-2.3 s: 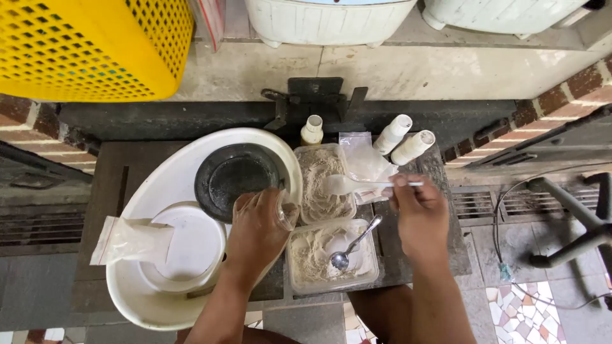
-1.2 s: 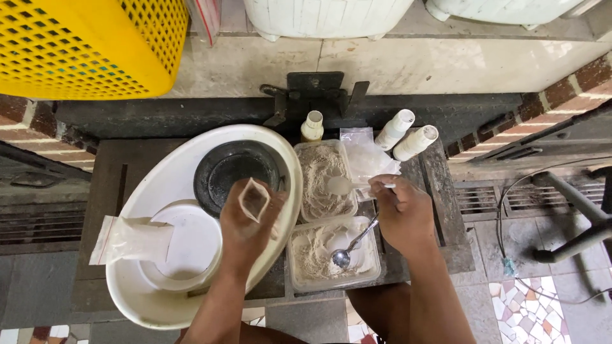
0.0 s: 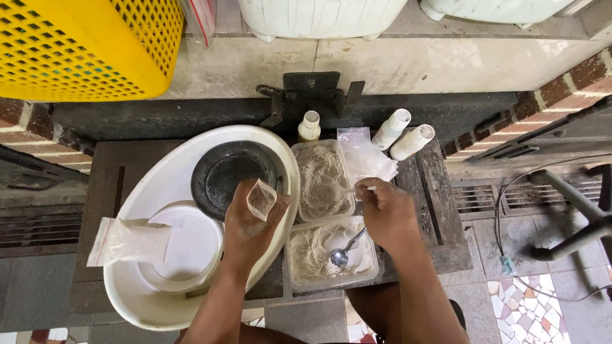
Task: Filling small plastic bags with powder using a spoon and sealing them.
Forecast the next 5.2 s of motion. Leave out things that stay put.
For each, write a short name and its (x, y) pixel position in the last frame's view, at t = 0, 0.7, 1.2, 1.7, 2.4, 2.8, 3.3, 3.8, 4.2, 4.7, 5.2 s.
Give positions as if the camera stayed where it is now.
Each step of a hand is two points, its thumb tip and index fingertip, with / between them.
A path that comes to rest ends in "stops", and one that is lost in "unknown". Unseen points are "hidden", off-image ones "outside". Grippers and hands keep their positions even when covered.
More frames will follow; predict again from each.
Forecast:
white plastic spoon: (344, 191) (357, 186) (362, 185) (347, 199) (337, 201) (306, 217) (359, 187) (350, 190) (359, 187) stops
small clear zip bag of powder: (261, 200) (264, 202) (271, 204) (275, 205) (288, 213) (288, 214) (273, 205) (276, 207) stops
left hand: (288, 198)/(267, 187) (290, 199)/(266, 188) (299, 203)/(274, 189) (293, 212)/(276, 190) (303, 218)/(287, 197) (306, 224)/(290, 199) (300, 205)/(278, 192) stops
right hand: (362, 192)/(359, 190) (376, 181)/(372, 179) (403, 178)/(389, 184) (385, 189)/(370, 193) (366, 193)/(357, 196) (335, 235)/(320, 233) (384, 181)/(375, 178) (369, 188)/(367, 184) (377, 182)/(369, 180) (384, 178)/(377, 178) (386, 178)/(378, 178)

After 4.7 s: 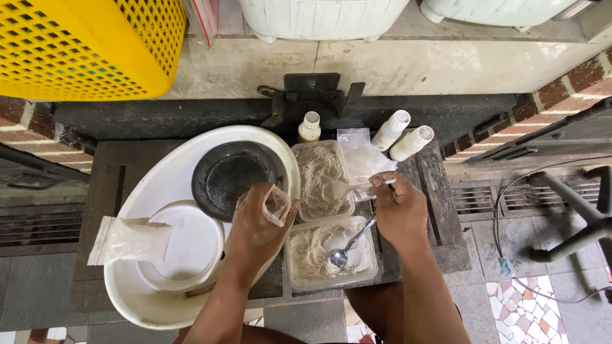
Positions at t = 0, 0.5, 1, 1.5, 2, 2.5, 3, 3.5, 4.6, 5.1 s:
white plastic spoon: (359, 186) (360, 187) (361, 186) (337, 201) (304, 217) (371, 180) (350, 184) (348, 184) (355, 181) (364, 185)
left hand: (303, 206)/(279, 192) (302, 206)/(280, 194) (305, 210)/(283, 196) (301, 216)/(284, 195) (306, 218)/(287, 199) (299, 206)/(278, 192) stops
right hand: (383, 177)/(376, 178) (386, 177)/(378, 177) (396, 177)/(384, 182) (371, 196)/(360, 198) (325, 230)/(318, 231) (398, 179)/(391, 178) (367, 185)/(360, 179) (368, 183)/(361, 178) (377, 179)/(372, 178) (408, 179)/(396, 184)

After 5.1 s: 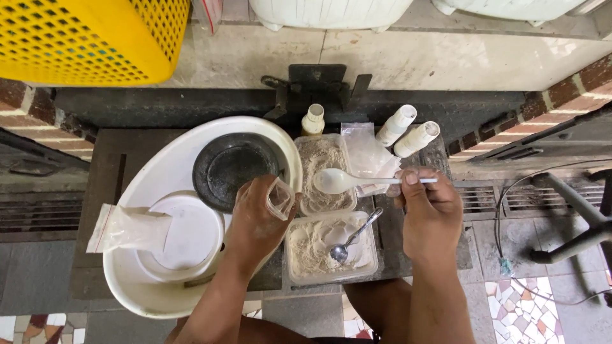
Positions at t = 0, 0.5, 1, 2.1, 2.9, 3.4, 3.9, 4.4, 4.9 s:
white plastic spoon: (368, 181) (344, 203) (337, 209) (324, 174) (330, 194) (339, 199) (348, 189) (365, 192) (357, 187)
small clear zip bag of powder: (279, 199) (285, 208) (284, 204) (263, 197) (266, 198) stops
left hand: (303, 199)/(282, 185) (304, 208)/(286, 191) (299, 208)/(287, 199) (294, 194)/(263, 178) (294, 193)/(266, 180) stops
right hand: (413, 175)/(401, 180) (383, 196)/(371, 203) (372, 217)/(365, 217) (331, 183)/(328, 175) (338, 197)/(331, 199) (349, 194)/(344, 197) (367, 193)/(359, 191) (377, 196)/(376, 189) (374, 192)/(372, 184)

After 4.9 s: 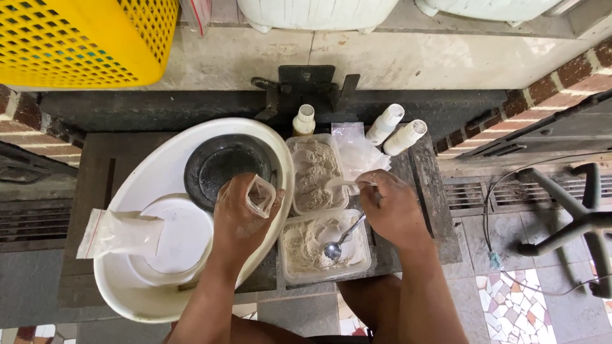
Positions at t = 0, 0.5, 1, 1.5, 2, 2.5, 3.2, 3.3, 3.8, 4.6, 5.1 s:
white plastic spoon: (348, 183) (338, 181) (334, 175) (337, 173) (336, 176) (338, 175) (350, 184) (341, 192) (297, 213) (338, 178) (361, 172)
small clear zip bag of powder: (260, 197) (261, 197) (263, 198) (262, 197) (264, 197) (265, 198) (266, 197) (268, 198) (276, 203) (270, 199) (271, 199)
left hand: (286, 192)/(261, 180) (288, 192)/(261, 180) (291, 196)/(264, 182) (290, 194)/(264, 183) (288, 195)/(263, 183) (291, 195)/(266, 183) (290, 196)/(267, 184) (287, 199)/(265, 184) (294, 212)/(276, 195) (293, 197)/(270, 183) (289, 199)/(271, 184)
right hand: (365, 188)/(362, 180) (355, 184)/(357, 179) (350, 182)/(349, 177) (361, 182)/(354, 179) (356, 181)/(350, 174) (355, 183)/(348, 177) (397, 180)/(377, 184) (381, 184)/(364, 189) (322, 226)/(305, 227) (355, 184)/(353, 180) (388, 175)/(377, 172)

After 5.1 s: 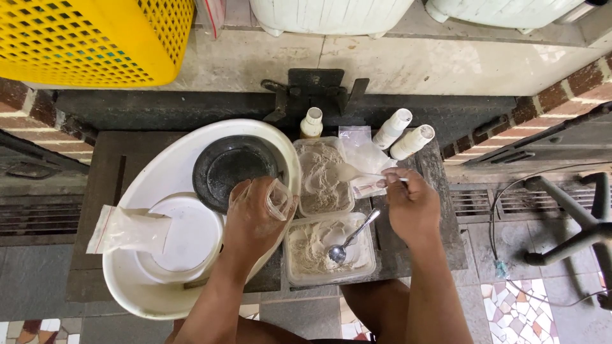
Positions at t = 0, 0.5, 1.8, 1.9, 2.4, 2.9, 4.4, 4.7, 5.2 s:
white plastic spoon: (369, 175) (362, 177) (368, 181) (346, 184) (371, 178) (346, 195) (350, 188) stops
small clear zip bag of powder: (279, 200) (280, 200) (282, 201) (283, 201) (282, 201) (283, 201) (298, 208) (305, 205) (330, 206)
left hand: (297, 200)/(279, 185) (297, 201)/(278, 185) (299, 205)/(281, 189) (301, 205)/(282, 188) (301, 206)/(280, 186) (297, 207)/(281, 188) (299, 206)/(295, 203) (310, 211)/(298, 202) (321, 233)/(323, 211)
right hand: (395, 178)/(384, 175) (384, 180)/(375, 176) (380, 191)/(373, 187) (362, 190)/(358, 185) (396, 181)/(386, 177) (383, 193)/(367, 195) (297, 230)/(302, 211) (306, 231)/(305, 221) (358, 208)/(360, 204)

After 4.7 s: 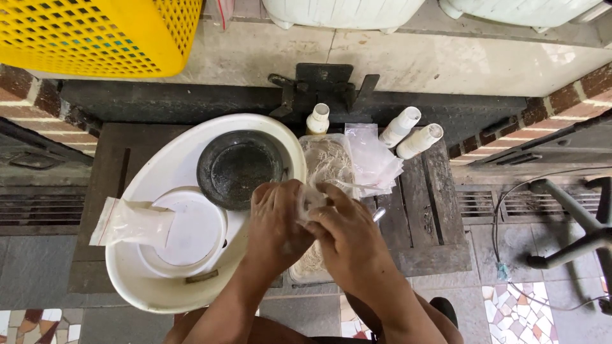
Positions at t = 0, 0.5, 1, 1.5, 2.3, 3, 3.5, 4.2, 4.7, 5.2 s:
white plastic spoon: (356, 186) (356, 186) (356, 186) (356, 186) (356, 186) (356, 186) (350, 182) (365, 179) (379, 173) (401, 180)
small clear zip bag of powder: (311, 204) (337, 205) (324, 200) (324, 194) (323, 202) (308, 188) (297, 197) (290, 201) (291, 199) (295, 195)
left hand: (316, 209)/(304, 200) (327, 232)/(329, 210) (302, 200)/(308, 195) (302, 197)/(305, 191) (313, 198)/(313, 194) (265, 170)/(298, 173) (262, 175)/(289, 182) (258, 177)/(279, 187) stops
right hand: (312, 229)/(311, 219) (367, 207)/(368, 204) (359, 198)/(365, 201) (360, 191)/(365, 195) (353, 199)/(354, 204) (390, 184)/(410, 167) (357, 182)/(353, 183) (381, 178)/(379, 179) (402, 173)/(393, 174) (445, 174)/(430, 180)

